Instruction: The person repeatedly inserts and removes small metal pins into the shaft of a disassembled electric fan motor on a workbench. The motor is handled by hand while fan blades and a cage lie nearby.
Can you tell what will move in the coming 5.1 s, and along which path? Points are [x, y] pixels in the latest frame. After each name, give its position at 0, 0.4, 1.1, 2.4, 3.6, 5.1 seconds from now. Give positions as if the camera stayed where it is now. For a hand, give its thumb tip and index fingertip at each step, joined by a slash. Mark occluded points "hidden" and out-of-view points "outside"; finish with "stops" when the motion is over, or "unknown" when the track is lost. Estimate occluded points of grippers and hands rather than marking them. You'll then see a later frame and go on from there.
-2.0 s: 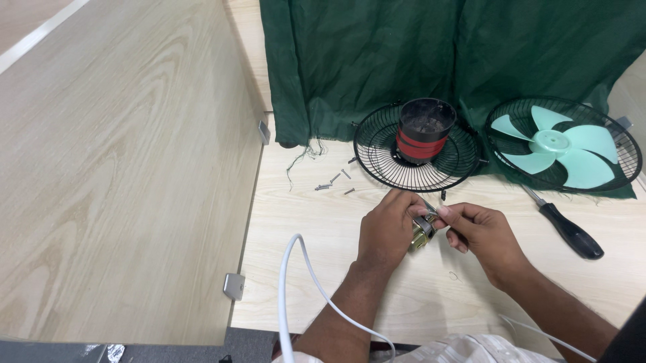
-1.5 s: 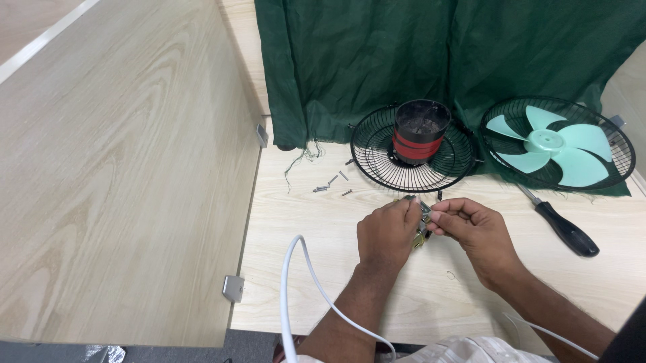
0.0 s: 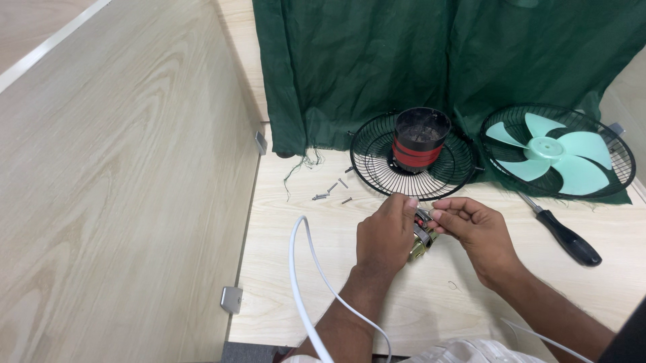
left hand: [413, 200]/[407, 210] [420, 206]/[412, 211] [413, 188]/[412, 220] [422, 201]/[422, 167] [420, 255]/[423, 205] [426, 253]/[420, 213]
right hand: [441, 214]/[435, 206] [439, 212]/[436, 203] [441, 190]/[423, 205] [452, 210]/[447, 208] [455, 231]/[452, 225] [442, 230]/[435, 231]

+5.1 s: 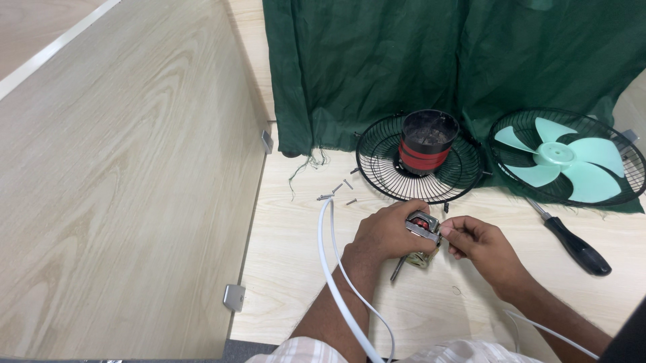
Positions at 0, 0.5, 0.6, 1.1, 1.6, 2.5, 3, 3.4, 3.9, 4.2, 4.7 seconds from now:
metal fan motor: [420, 236] [421, 236] [421, 236] [421, 237] [419, 236] [415, 218] [418, 215] [420, 214] stops
left hand: [430, 255]/[424, 214] [430, 255]/[423, 213] [431, 254]/[424, 212] [430, 256]/[423, 214] [430, 255]/[422, 213] [426, 240]/[412, 200] [428, 239]/[417, 197] [430, 238]/[419, 195] [431, 235]/[420, 192] stops
right hand: [446, 232]/[439, 233] [444, 230]/[440, 231] [442, 229]/[445, 233] [444, 229]/[441, 232] [438, 225]/[440, 232] [434, 214]/[437, 208] [435, 212]/[436, 217] [440, 213]/[437, 213] [440, 209]/[438, 211] stops

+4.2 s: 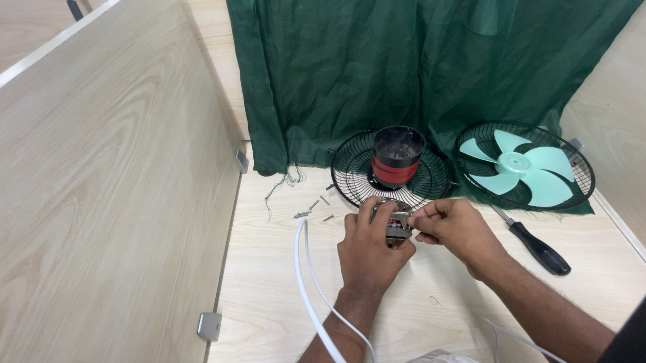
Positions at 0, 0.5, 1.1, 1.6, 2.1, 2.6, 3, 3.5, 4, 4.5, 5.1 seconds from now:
left hand: [405, 248]/[393, 208] [407, 245]/[394, 206] [411, 236]/[394, 198] stops
right hand: [413, 222]/[412, 224] [414, 220]/[415, 225] [418, 216]/[418, 207] [420, 217]/[420, 212] [421, 218]/[418, 214] [424, 212]/[420, 208] [419, 218]/[417, 209] [417, 215]/[414, 205] [413, 217]/[413, 208] [418, 216]/[416, 217] [422, 220]/[420, 213]

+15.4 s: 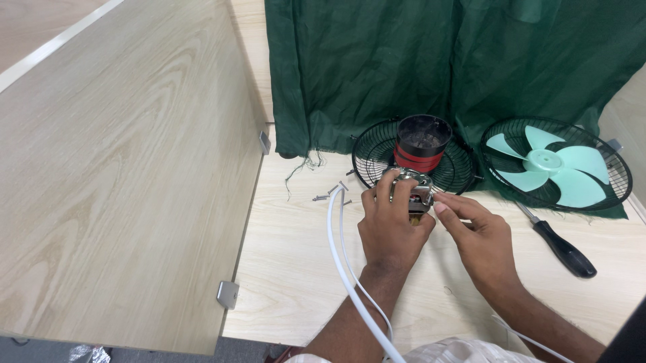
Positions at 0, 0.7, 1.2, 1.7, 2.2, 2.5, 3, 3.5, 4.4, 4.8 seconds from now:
metal fan motor: [414, 198] [413, 194] [410, 196] [406, 200] [403, 200] [407, 201] [409, 204] [411, 205] [408, 207] [401, 208]
left hand: [427, 220]/[412, 185] [425, 205]/[415, 183] [424, 207]/[408, 181] [426, 214]/[406, 190] [420, 215]/[401, 189] [425, 215]/[405, 190] [421, 220]/[406, 192] [422, 218]/[408, 191] [421, 219]/[407, 194] [417, 225]/[396, 197]
right hand: [439, 209]/[436, 195] [422, 205]/[434, 190] [420, 215]/[427, 195] [423, 210]/[423, 199] [429, 209]/[413, 207] [426, 212]/[422, 197] [424, 217]/[431, 203] [421, 217]/[426, 200] [418, 214]/[425, 203] [426, 214]/[427, 205]

